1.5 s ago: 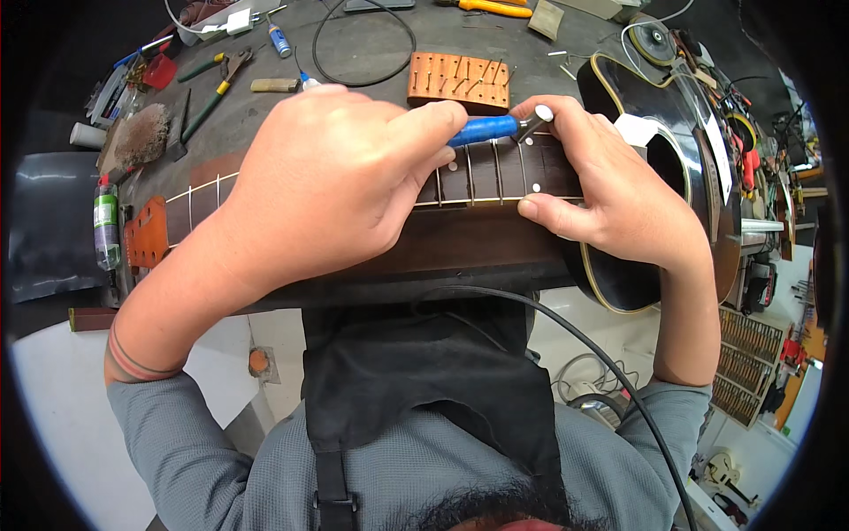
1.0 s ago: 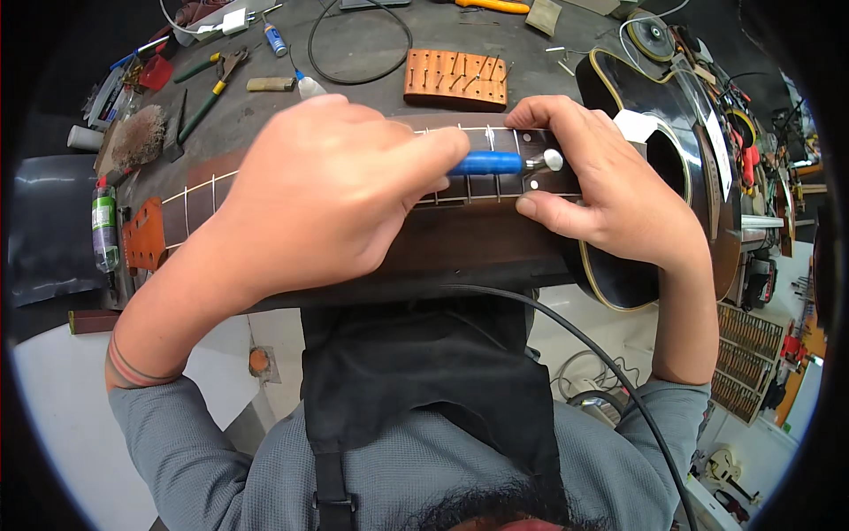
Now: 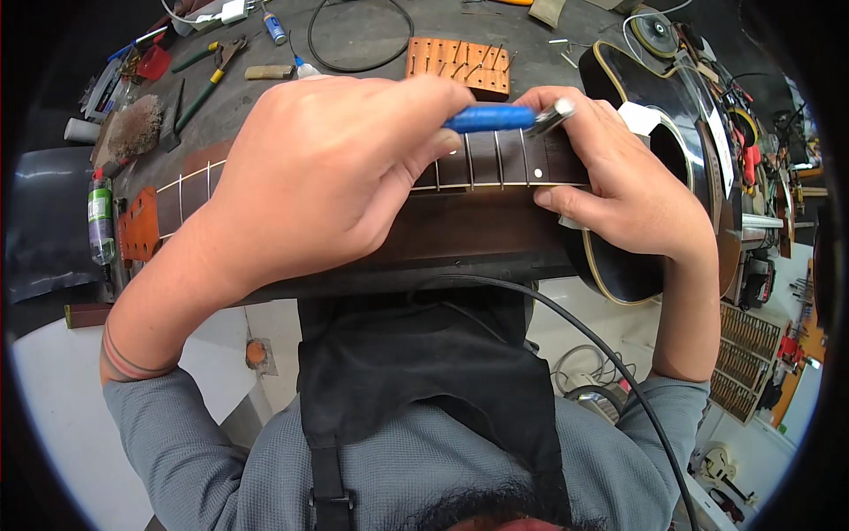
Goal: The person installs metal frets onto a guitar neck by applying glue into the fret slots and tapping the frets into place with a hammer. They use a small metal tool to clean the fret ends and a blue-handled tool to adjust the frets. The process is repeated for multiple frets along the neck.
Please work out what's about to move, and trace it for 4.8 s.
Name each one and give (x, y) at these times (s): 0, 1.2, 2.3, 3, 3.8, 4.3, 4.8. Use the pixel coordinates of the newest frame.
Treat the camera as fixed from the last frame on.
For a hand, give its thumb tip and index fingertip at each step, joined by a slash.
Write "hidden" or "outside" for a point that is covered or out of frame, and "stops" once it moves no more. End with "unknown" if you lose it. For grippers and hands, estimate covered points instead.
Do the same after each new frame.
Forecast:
small blue-handled hammer: (501, 118) (477, 332) (436, 322) (369, 301) (622, 189) (630, 170) (581, 183)
brass-tipped steel hammer: hidden (273, 228) (273, 228) (273, 228) (255, 218) (251, 341) (681, 120)
left hand: (419, 145)/(455, 108) (404, 341)/(418, 313) (373, 323)/(386, 300) (342, 329)/(370, 313) (237, 245)/(226, 217) (242, 331)/(233, 316) (614, 90)/(706, 63)
right hand: (556, 191)/(531, 106) (554, 199)/(533, 106) (567, 217)/(571, 118) (552, 198)/(546, 112) (634, 193)/(590, 175) (628, 191)/(605, 178) (577, 194)/(565, 170)

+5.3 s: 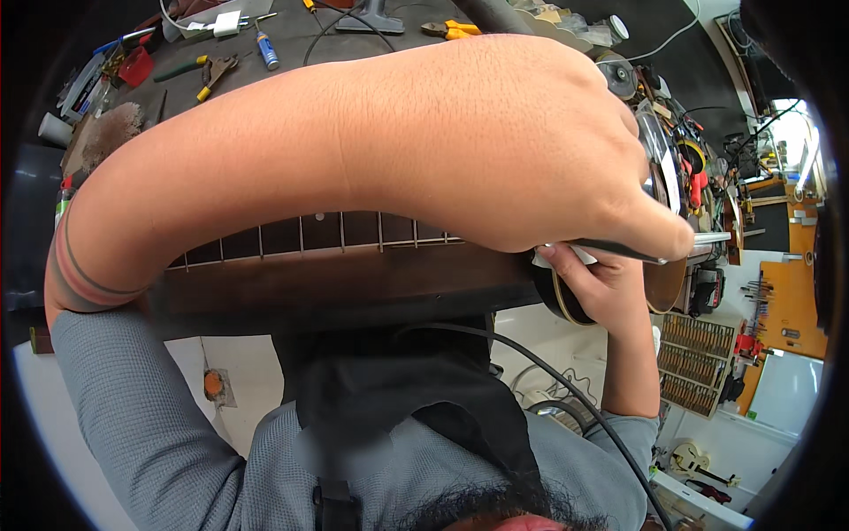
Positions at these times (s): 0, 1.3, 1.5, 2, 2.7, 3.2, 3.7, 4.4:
small blue-handled hammer: hidden hidden hidden (546, 235) hidden hidden hidden (542, 132)
brass-tipped steel hammer: (624, 250) (614, 236) (615, 218) (609, 146) (627, 229) (628, 178) (630, 161) (435, 35)
left hand: (571, 203)/(633, 221) (558, 214)/(598, 210) (569, 198)/(620, 184) (582, 130)/(630, 107) (569, 165)/(646, 147) (577, 137)/(652, 120) (587, 115)/(663, 104) (295, 160)/(420, 46)
right hand: (543, 251)/(539, 228) (539, 241)/(537, 223) (545, 235)/(540, 216) (541, 252)/(555, 222) (524, 249)/(542, 207) (526, 238)/(543, 189) (529, 243)/(549, 187) (549, 181)/(566, 146)

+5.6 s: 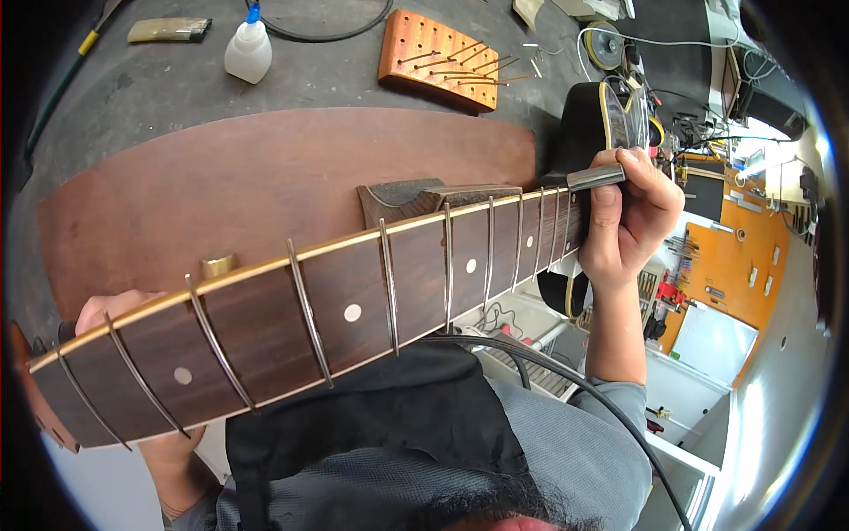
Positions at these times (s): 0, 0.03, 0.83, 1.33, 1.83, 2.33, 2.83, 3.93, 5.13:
small blue-handled hammer: (596, 178) (596, 179) (586, 173) (656, 262) (620, 240) (610, 225) (683, 229) (610, 219) (610, 221)
brass-tipped steel hammer: (219, 265) (219, 267) (235, 339) stops
white glue bottle with blue nozzle: (248, 52) (248, 52) (248, 52) (248, 52) outside (381, 349) (476, 250) (505, 332) (503, 330)
left hand: (184, 348)/(161, 315) (184, 345)/(161, 311) (202, 385)/(210, 380) (205, 75)/outside outside (470, 313)/(444, 150) (493, 301)/(489, 175) (490, 318)/(567, 297) (498, 318)/(552, 300)
right hand: (595, 182)/(624, 149) (594, 182)/(622, 149) (590, 177)/(613, 154) (650, 267)/(679, 228) (623, 247)/(633, 213) (616, 234)/(620, 201) (694, 230)/(696, 191) (619, 223)/(616, 191) (619, 224)/(616, 192)

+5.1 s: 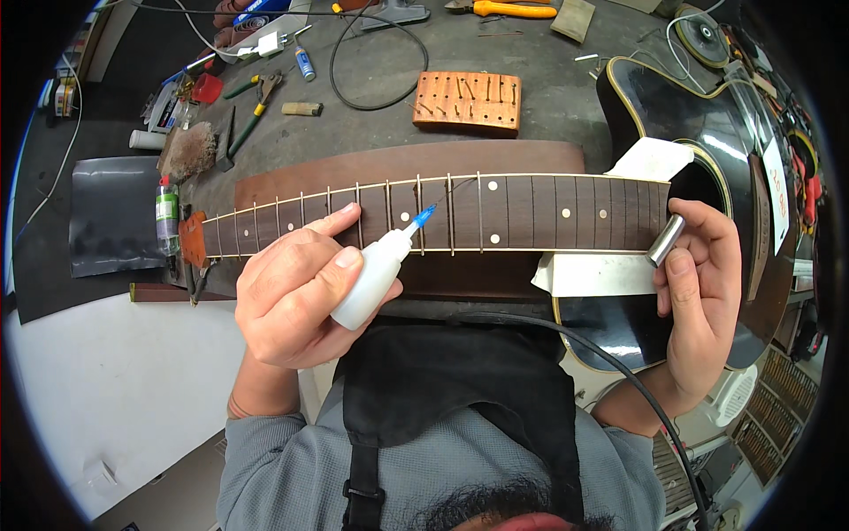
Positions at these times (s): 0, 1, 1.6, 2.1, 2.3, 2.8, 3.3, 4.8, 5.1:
small blue-handled hammer: (666, 242) (667, 242) (665, 243) (665, 241) (665, 243) (661, 228) (548, 146) (521, 156) (520, 159)
white glue bottle with blue nozzle: (373, 279) (372, 287) (382, 284) (383, 288) (382, 293) (221, 207) (141, 181) (145, 191) (146, 192)
left hand: (405, 286)/(368, 248) (400, 292)/(367, 259) (403, 283)/(384, 257) (405, 290)/(384, 266) (404, 297)/(383, 272) (214, 230)/(209, 190) (135, 208)/(150, 156) (136, 219)/(151, 163) (138, 218)/(153, 165)
right hand: (678, 246)/(677, 201) (678, 248)/(676, 201) (678, 249)/(675, 202) (678, 249)/(675, 202) (678, 248)/(675, 201) (671, 238)/(667, 182) (540, 161)/(552, 106) (529, 167)/(517, 133) (514, 174)/(514, 146)

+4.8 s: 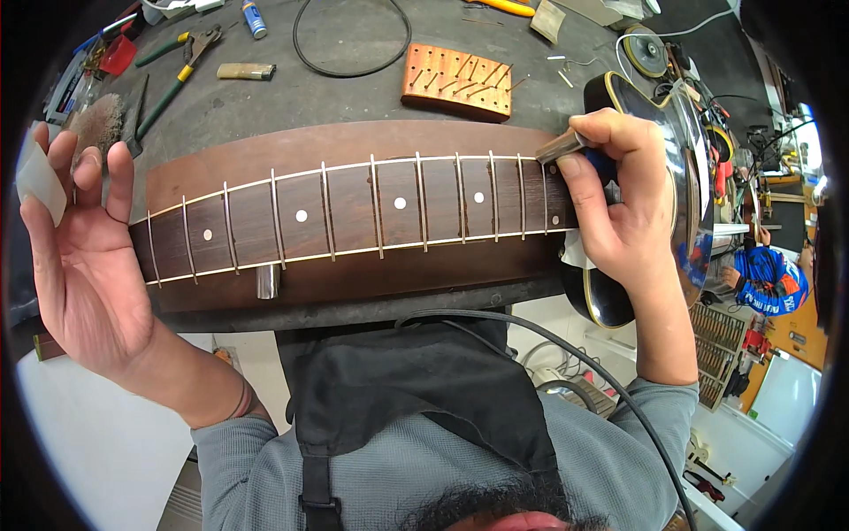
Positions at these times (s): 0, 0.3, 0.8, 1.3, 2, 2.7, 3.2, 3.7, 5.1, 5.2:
small blue-handled hammer: (569, 146) (566, 148) (565, 145) (563, 142) (560, 139) (560, 139) (558, 137) (551, 141) (560, 136) (561, 137)
white glue bottle with blue nozzle: (40, 181) (41, 183) (42, 182) (41, 183) (45, 182) (45, 180) (46, 177) (56, 166) (52, 174) (53, 174)
left hand: (27, 231)/(53, 130) (29, 230)/(55, 134) (28, 231)/(55, 135) (30, 225)/(58, 134) (36, 217)/(62, 132) (38, 215)/(62, 134) (40, 202)/(66, 117) (42, 196)/(63, 115) (39, 212)/(63, 120) (38, 212)/(63, 120)
right hand: (569, 156)/(578, 126) (559, 161)/(561, 136) (551, 152)/(575, 144) stops

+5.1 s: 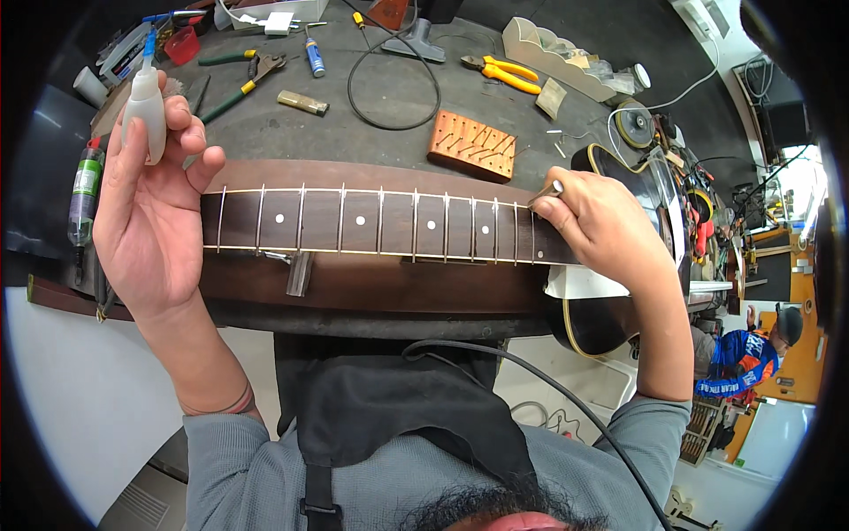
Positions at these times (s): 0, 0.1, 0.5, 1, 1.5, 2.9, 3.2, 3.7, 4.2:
left hand: (124, 136)/(168, 73) (124, 136)/(168, 73) (121, 137)/(167, 72) (122, 135)/(168, 71) (122, 136)/(169, 72) (117, 140)/(165, 73) (118, 138)/(163, 76) (120, 136)/(166, 76) (118, 134)/(157, 88)

